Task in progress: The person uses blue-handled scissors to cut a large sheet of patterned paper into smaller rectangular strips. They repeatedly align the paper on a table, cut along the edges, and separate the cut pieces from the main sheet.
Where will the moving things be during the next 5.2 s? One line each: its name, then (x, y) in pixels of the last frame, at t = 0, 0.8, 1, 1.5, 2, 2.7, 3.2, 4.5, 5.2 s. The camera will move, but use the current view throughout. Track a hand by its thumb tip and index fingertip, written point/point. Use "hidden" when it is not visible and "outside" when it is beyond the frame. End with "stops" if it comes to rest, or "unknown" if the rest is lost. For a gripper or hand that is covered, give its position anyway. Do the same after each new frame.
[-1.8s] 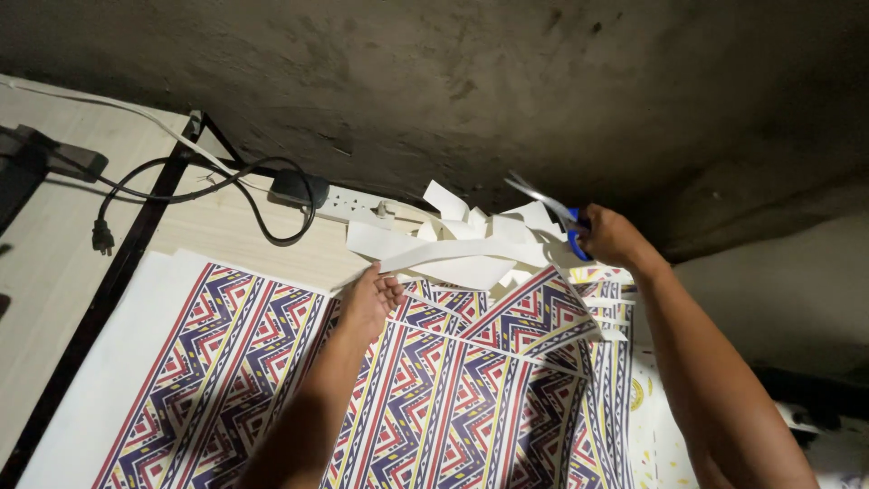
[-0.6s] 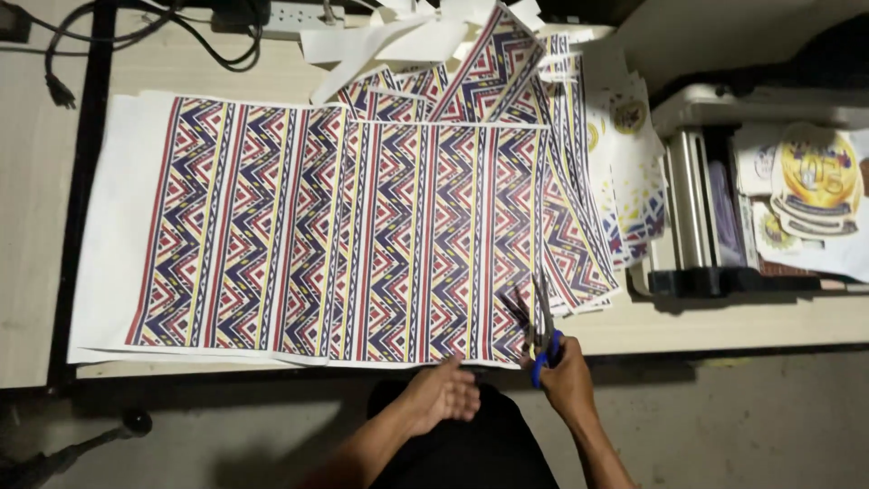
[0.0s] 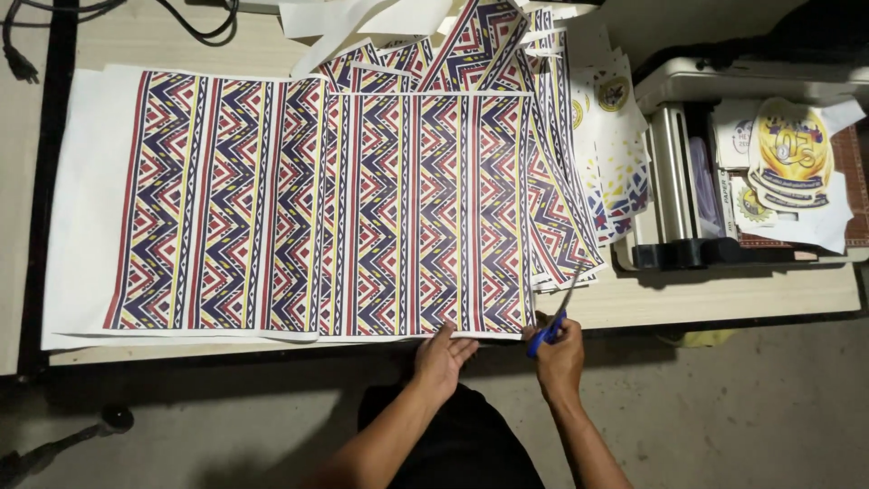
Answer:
blue-handled scissors: (558, 319) (545, 413) (509, 405) (490, 377) (490, 380) (490, 350) (490, 324) (488, 256) (485, 217)
left hand: (449, 322)/(458, 325) (465, 316)/(468, 312) (468, 315)/(469, 313) (469, 316)/(469, 314) (468, 317)/(467, 324) (470, 326)/(467, 333) (465, 328)/(468, 334) (472, 335)/(468, 340) (470, 335)/(470, 343)
right hand: (525, 328)/(549, 323) (540, 428)/(543, 428) (500, 419)/(501, 429) (475, 388)/(480, 400) (474, 387)/(481, 397) (473, 357)/(478, 366) (470, 329)/(472, 341) (470, 263)/(475, 275) (466, 225)/(470, 240)

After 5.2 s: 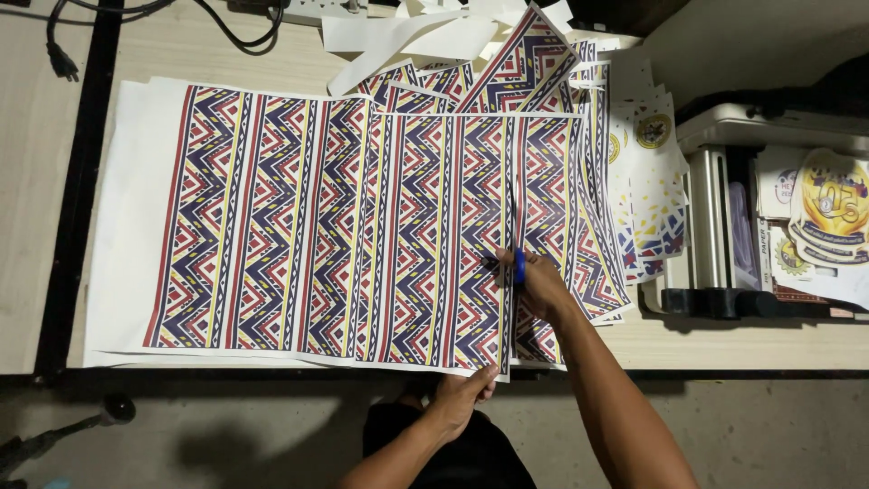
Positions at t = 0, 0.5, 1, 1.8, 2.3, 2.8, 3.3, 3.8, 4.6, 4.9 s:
blue-handled scissors: (519, 247) (525, 224) (530, 203) (531, 178) (557, 216) (527, 465) (487, 424) (489, 427) (490, 406) (490, 396)
large zigzag-patterned paper sheet: (346, 230) (352, 234) (355, 235) (344, 236) (369, 226) (354, 226) (356, 233) (356, 235) (358, 241) (361, 242)
left hand: (495, 367)/(493, 375) (498, 376)/(494, 379) (502, 381)/(496, 384) (504, 380)/(497, 378) (458, 357)/(467, 368) (465, 353)/(468, 355) (472, 361)/(471, 355) (474, 363)/(473, 359) (465, 370)/(467, 374) (469, 375)/(469, 377)
right hand: (499, 254)/(500, 268) (503, 228)/(502, 241) (510, 209)/(507, 221) (510, 185)/(514, 198) (539, 229)/(550, 226) outside/(525, 483) (474, 436)/(478, 449) (473, 440)/(475, 445) (473, 416)/(481, 429) (477, 405)/(479, 417)

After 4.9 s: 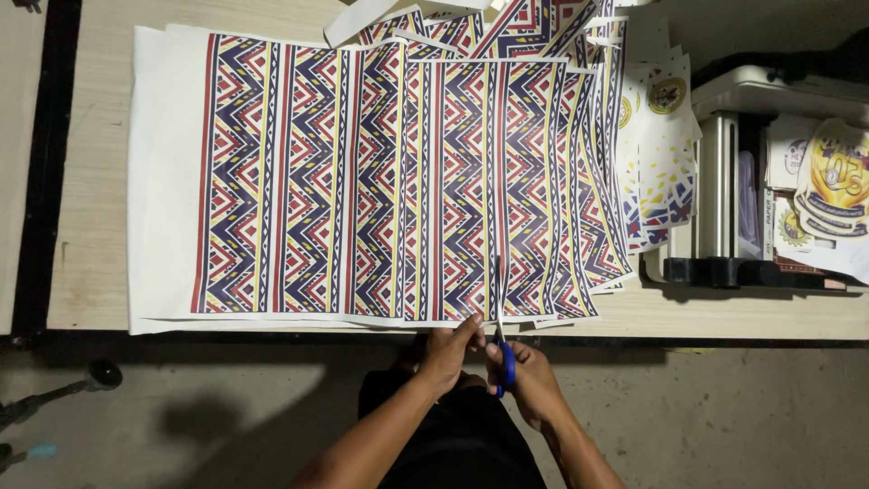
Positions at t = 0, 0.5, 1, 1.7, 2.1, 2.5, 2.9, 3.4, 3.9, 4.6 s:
blue-handled scissors: (502, 338) (506, 322) (508, 298) (513, 257) (514, 248) (515, 223) (520, 201) (520, 183) (522, 166) (524, 142)
left hand: (480, 318)/(479, 322) (478, 318)/(480, 314) (482, 319)/(482, 321) (483, 325)/(481, 328) (484, 328)/(481, 330) (483, 331)/(480, 335) (486, 336)/(483, 341) (488, 336)/(484, 335) stops
right hand: (490, 346)/(490, 358) (491, 327)/(490, 336) (495, 303)/(491, 311) (497, 262)/(494, 276) (497, 254)/(498, 266) (498, 231)/(498, 245) (504, 207)/(502, 218) (503, 186)/(502, 201) (506, 172)/(506, 187) (512, 150)/(513, 159)

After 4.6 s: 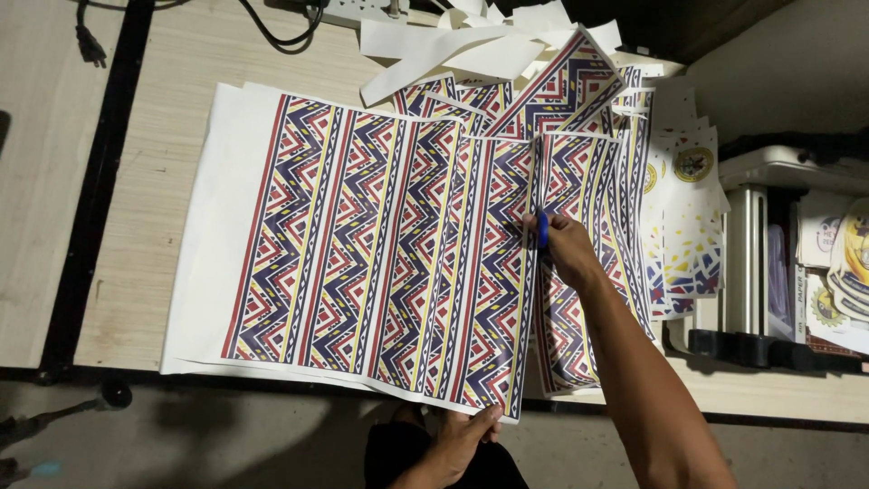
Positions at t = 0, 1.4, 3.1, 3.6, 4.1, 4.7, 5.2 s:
blue-handled scissors: (540, 211) (539, 281) (558, 252) (574, 245) (579, 233) (565, 242) (570, 234)
large zigzag-patterned paper sheet: (380, 253) (375, 250) (184, 272) hidden hidden (347, 252) (347, 238)
left hand: (499, 405)/(496, 397) (495, 420)/(505, 416) outside unknown
right hand: (528, 218)/(529, 225) (524, 299)/(527, 292) (526, 274)/(542, 268) (543, 256)/(559, 249) (552, 251)/(564, 250) (538, 256)/(550, 255) (569, 256)/(577, 243)

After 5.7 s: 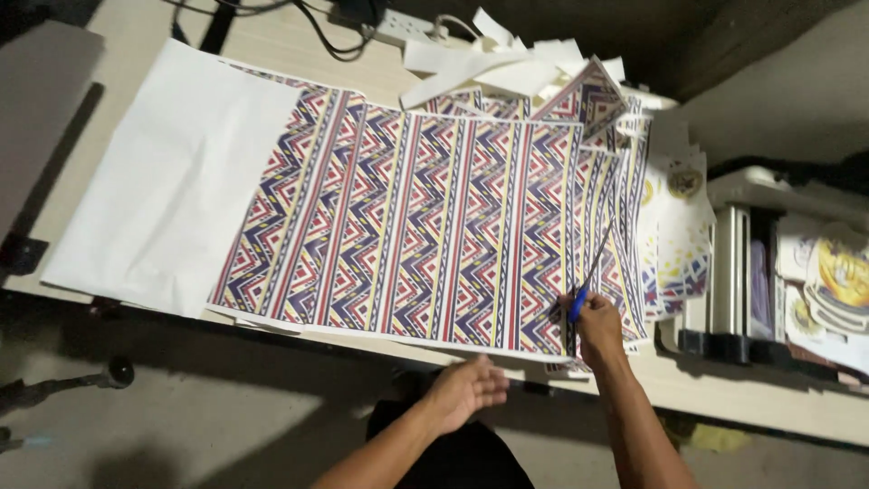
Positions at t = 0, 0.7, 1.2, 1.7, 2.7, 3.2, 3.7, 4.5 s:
blue-handled scissors: (587, 285) (510, 438) (498, 398) (500, 406) (515, 353) (512, 340) (510, 328) (516, 285)
left hand: (484, 358)/(492, 368) (481, 336)/(482, 338) (485, 337)/(486, 339) (475, 334)/(477, 339) (482, 350)/(483, 352) (481, 350)/(482, 353) (482, 351)/(483, 352) (483, 357)/(482, 358)
right hand: (563, 298)/(565, 302) (504, 450)/(500, 462) (488, 406)/(482, 414) (489, 409)/(486, 421) (500, 356)/(489, 370) (499, 342)/(492, 354) (497, 328)/(494, 340) (502, 291)/(500, 305)

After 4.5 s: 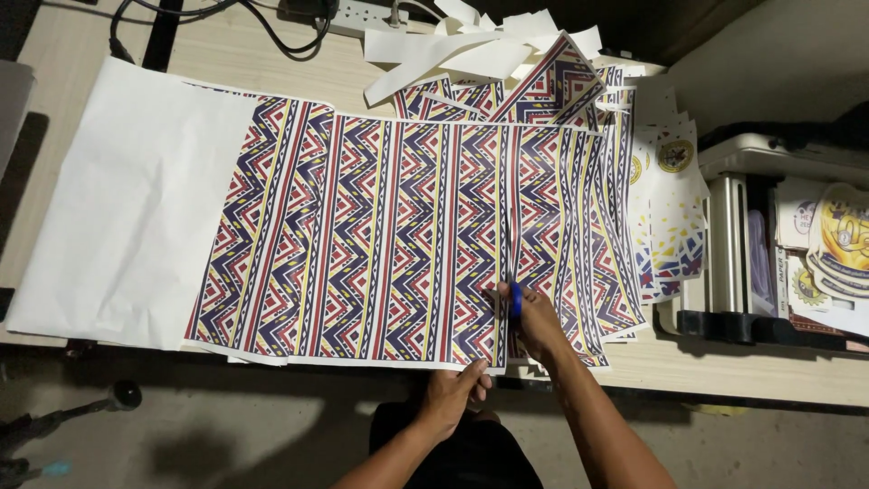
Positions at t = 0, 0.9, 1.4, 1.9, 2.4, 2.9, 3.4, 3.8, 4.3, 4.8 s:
blue-handled scissors: (515, 281) (517, 249) (513, 248) (514, 249) (518, 233) (522, 216) (527, 204) (529, 242) (551, 216) (585, 300)
large zigzag-patterned paper sheet: (323, 236) (325, 241) (324, 243) (325, 242) (325, 240) (322, 247) (311, 251) (310, 245) (324, 238) (320, 233)
left hand: (484, 361)/(484, 361) (484, 373)/(484, 373) (499, 395)/(506, 388) (504, 337)/(496, 336) (509, 345)/(506, 341) (510, 349)/(511, 342) (516, 346)/(516, 335) (504, 335)/(523, 328) (467, 378)/(470, 333) (462, 336)/(470, 335)
right hand: (500, 288)/(499, 302) (504, 255)/(502, 270) (499, 258)/(495, 265) (500, 255)/(499, 264) (502, 238)/(504, 252) (505, 219)/(503, 235) (508, 212)/(510, 221) (518, 264)/(521, 258) (536, 231)/(535, 233) (565, 310)/(572, 322)

